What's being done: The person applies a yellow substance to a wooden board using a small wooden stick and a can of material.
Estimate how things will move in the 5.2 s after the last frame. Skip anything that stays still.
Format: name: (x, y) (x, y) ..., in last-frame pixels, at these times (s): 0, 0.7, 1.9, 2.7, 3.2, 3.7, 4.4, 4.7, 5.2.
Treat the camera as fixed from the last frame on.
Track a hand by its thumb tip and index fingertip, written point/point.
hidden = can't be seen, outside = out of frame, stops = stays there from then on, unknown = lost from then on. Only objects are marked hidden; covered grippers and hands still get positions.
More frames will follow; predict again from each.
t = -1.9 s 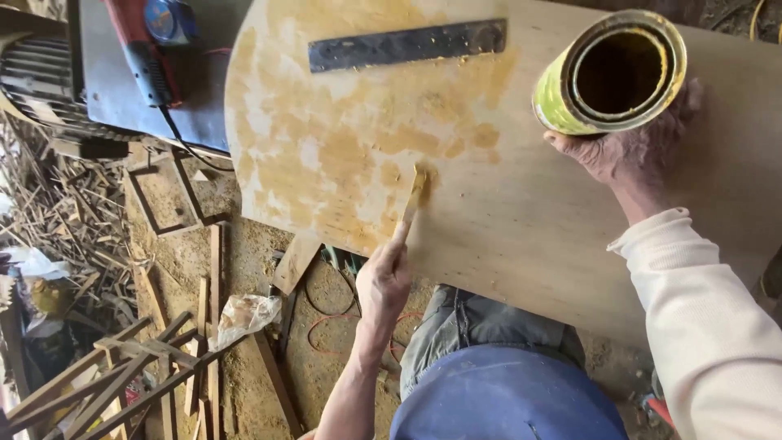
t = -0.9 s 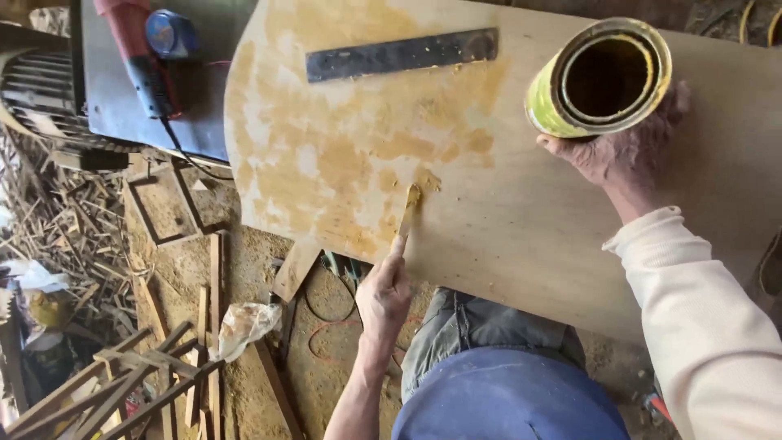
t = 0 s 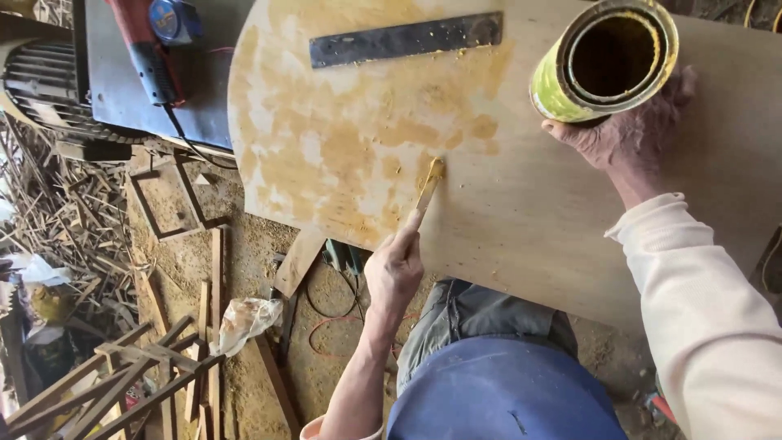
small wooden stick: (425, 196) (432, 218) (438, 214) (435, 218) (435, 211) (428, 194) (415, 210) (415, 251) (419, 243)
open yellow-green tin can: (605, 65) (610, 66) (604, 67) (608, 70) (608, 68) (605, 59) (599, 56) (594, 47) (603, 42)
left hand: (413, 239)/(417, 217) (418, 259)/(424, 233) (425, 263)/(430, 233) (418, 269)/(422, 242) (417, 259)/(423, 238) (411, 247)/(419, 218) (420, 252)/(420, 227) (426, 288)/(415, 260) (425, 273)/(418, 248)
right hand: (549, 126)/(613, 54) (551, 130)/(622, 50) (550, 131)/(631, 46) (550, 130)/(629, 48) (551, 128)/(629, 46) (551, 128)/(630, 40) (546, 127)/(639, 34) (549, 122)/(624, 49) (556, 120)/(627, 50)

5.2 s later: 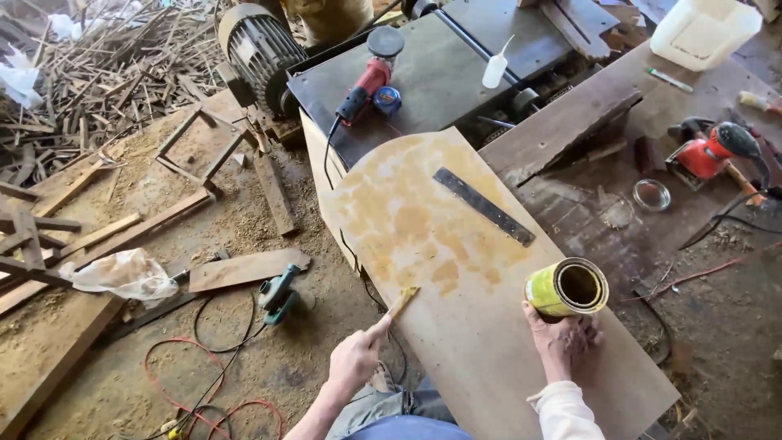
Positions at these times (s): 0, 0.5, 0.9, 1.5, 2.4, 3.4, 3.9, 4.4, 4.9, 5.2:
small wooden stick: (395, 312) (395, 309) (351, 290) (337, 272) (389, 284) (404, 296) (426, 297) (483, 312) (440, 305) (472, 313)
open yellow-green tin can: (567, 288) (574, 289) (558, 314) (551, 323) (550, 327) (544, 330) (542, 325) (498, 324) stops
left hand: (381, 335)/(390, 315) (380, 336)/(389, 315) (342, 323)/(343, 307) (341, 299)/(340, 291) (361, 311)/(371, 291) (373, 313)/(385, 304) (396, 307)/(408, 302) (435, 318)/(457, 313) (398, 317)/(424, 301) (429, 323)/(450, 312)
right hand: (524, 307)/(574, 304) (585, 304)/(583, 282) (525, 321)/(578, 310) (518, 330)/(567, 315) (511, 336)/(562, 319) (504, 340)/(557, 326) (501, 336)/(551, 319) (463, 333)/(518, 305) (479, 341)/(523, 303) (473, 335)/(519, 306)

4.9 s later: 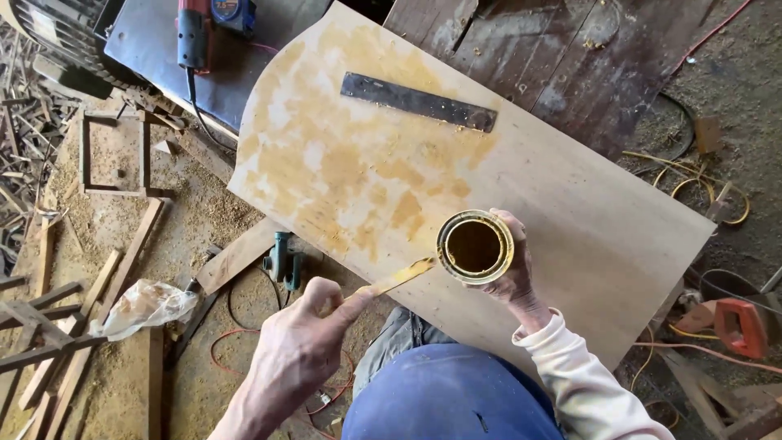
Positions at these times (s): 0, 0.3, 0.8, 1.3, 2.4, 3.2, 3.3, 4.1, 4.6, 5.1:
small wooden stick: (396, 279) (442, 260) (419, 266) (396, 267) (435, 300) hidden hidden (447, 274) (441, 275) (434, 281)
open yellow-green tin can: (477, 247) (472, 250) (467, 249) (449, 260) (450, 265) (448, 264) (450, 263) (451, 260) (450, 260) (469, 264)
left hand: (352, 317)/(374, 285) (397, 293)/(416, 271) (375, 307)/(390, 281) (360, 294)/(369, 269) (417, 318)/(407, 312) (429, 310)/(426, 311) (431, 289)/(430, 284) (429, 300)/(430, 301) (419, 296)/(420, 297) (398, 312)/(409, 292)
right hand: (462, 282)/(500, 218) (455, 275)/(495, 225) (446, 273)/(490, 223) (440, 272)/(466, 230) (447, 272)/(473, 239) (447, 275)/(469, 244) (449, 279)/(470, 242) (450, 278)/(473, 234) (450, 271)/(468, 233) (467, 272)/(498, 233)

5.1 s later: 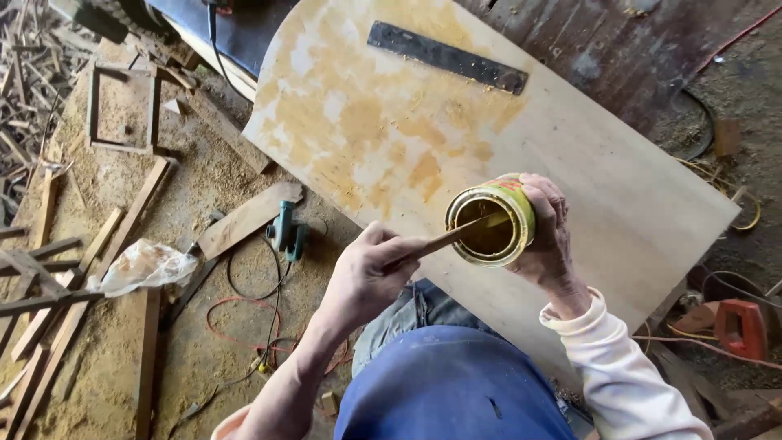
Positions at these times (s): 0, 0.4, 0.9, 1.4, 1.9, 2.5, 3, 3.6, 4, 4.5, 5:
small wooden stick: (455, 235) (479, 278) (448, 274) (400, 224) (409, 236) (392, 210) (399, 206) (388, 203) (384, 218) (378, 204) (414, 243)
open yellow-green tin can: (492, 220) (515, 261) (541, 233) (570, 190) stops
left hand: (414, 264)/(428, 244) (434, 306)/(444, 288) (416, 302)/(424, 285) (380, 261)/(383, 239) (385, 266)/(390, 244) (374, 250)/(377, 228) (383, 247)/(385, 223) (370, 242)/(374, 223) (368, 254)/(372, 236) (358, 241)/(364, 220) (386, 276)/(398, 255)
right hand: (485, 233)/(524, 191) (486, 285)/(545, 232) (537, 258)/(556, 215) (535, 228)/(575, 184) (600, 155)/(614, 143) stops

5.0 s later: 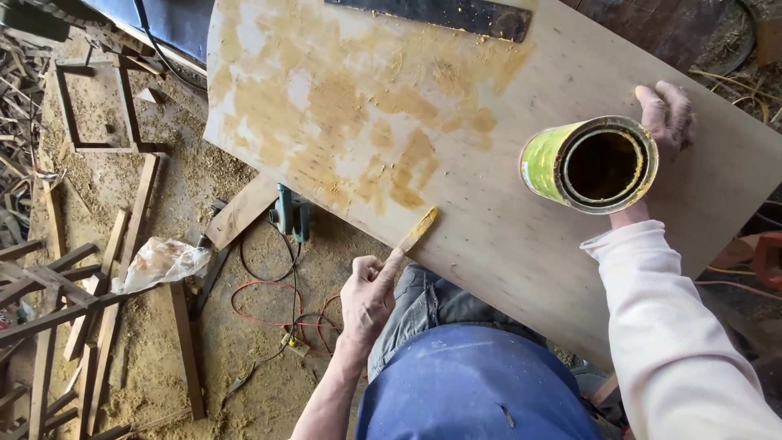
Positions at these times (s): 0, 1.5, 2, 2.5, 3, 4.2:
small wooden stick: (414, 233) (427, 224) (434, 194) (434, 190) (431, 199) (437, 190)
left hand: (389, 272)/(397, 251) (407, 266)/(411, 245) (407, 234)/(411, 213) (397, 240)/(410, 214) (393, 246)/(406, 222) (410, 235)/(417, 208)
right hand: (623, 107)/(637, 90) (607, 111)/(632, 91) (609, 112)/(631, 90) (622, 137)/(632, 93) (623, 139)/(632, 93) (623, 147)/(634, 95)

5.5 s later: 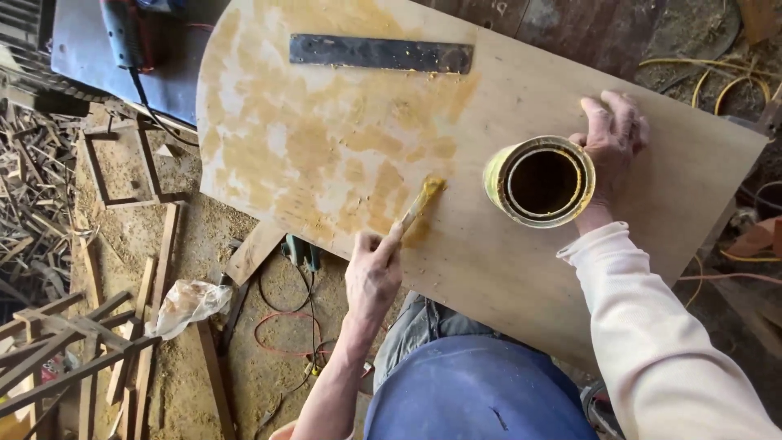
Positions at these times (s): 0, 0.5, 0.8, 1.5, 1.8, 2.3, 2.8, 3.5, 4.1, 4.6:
small wooden stick: (417, 205) (419, 212) (429, 200) (440, 205) (434, 228) (442, 211) (429, 224) (440, 213) (443, 201) (442, 197)
open yellow-green tin can: (539, 181) (539, 181) (539, 181) (539, 181) (539, 183) (549, 162) (571, 111) (579, 108) (574, 107) (577, 102)
left hand: (397, 247)/(398, 222) (397, 249)/(402, 224) (407, 240)/(410, 216) (417, 246)/(423, 221) (411, 265)/(419, 247) (415, 253)/(422, 233) (405, 260)/(414, 241) (405, 252)/(427, 230) (406, 238)/(429, 220) (404, 236)/(430, 215)
right hand: (588, 146)/(586, 104) (586, 147)/(586, 103) (583, 147)/(585, 101) (582, 146)/(581, 109) (526, 221)/(593, 158) (505, 203)/(577, 143) (526, 151)/(585, 104) (522, 147)/(588, 103) stops

